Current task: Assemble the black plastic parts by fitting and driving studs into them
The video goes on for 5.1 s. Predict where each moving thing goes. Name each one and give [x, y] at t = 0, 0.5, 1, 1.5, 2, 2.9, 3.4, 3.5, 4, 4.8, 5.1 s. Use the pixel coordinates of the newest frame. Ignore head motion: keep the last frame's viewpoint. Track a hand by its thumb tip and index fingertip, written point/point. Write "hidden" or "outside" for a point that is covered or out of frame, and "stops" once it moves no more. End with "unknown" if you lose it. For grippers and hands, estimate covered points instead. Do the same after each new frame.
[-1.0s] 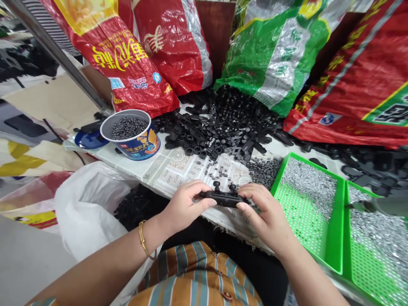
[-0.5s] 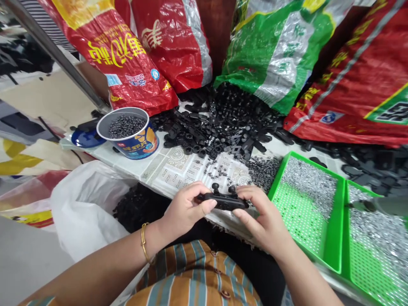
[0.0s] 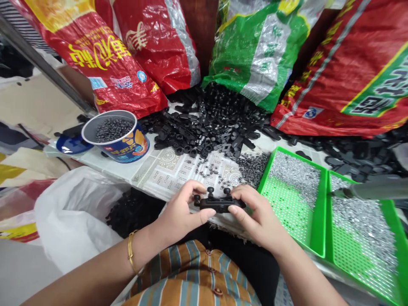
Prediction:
black plastic part assembly: [219, 202] [238, 209] [239, 211] [243, 209] [244, 209] [246, 209] [244, 207] [244, 207] [246, 213] [241, 221] [241, 221]
gray electric screwdriver: [386, 189] [386, 189] outside outside outside outside [396, 239] [399, 242] outside outside outside
left hand: [211, 209]/[208, 194] [234, 220]/[226, 219] [245, 207]/[242, 211] [246, 204]/[243, 208] [249, 205]/[243, 208] [251, 206]/[246, 211] [250, 209]/[245, 212] [249, 209]/[244, 212] [253, 213]/[246, 212] [248, 210]/[245, 208] [248, 212]/[245, 208]
right hand: [231, 207]/[231, 205] [257, 216]/[255, 202] outside outside/[372, 206] [391, 218]/[360, 202] [373, 217]/[328, 196] [342, 231]/[303, 214] [334, 236]/[297, 216] outside/[400, 211] [373, 216]/[339, 195] outside/[359, 198]

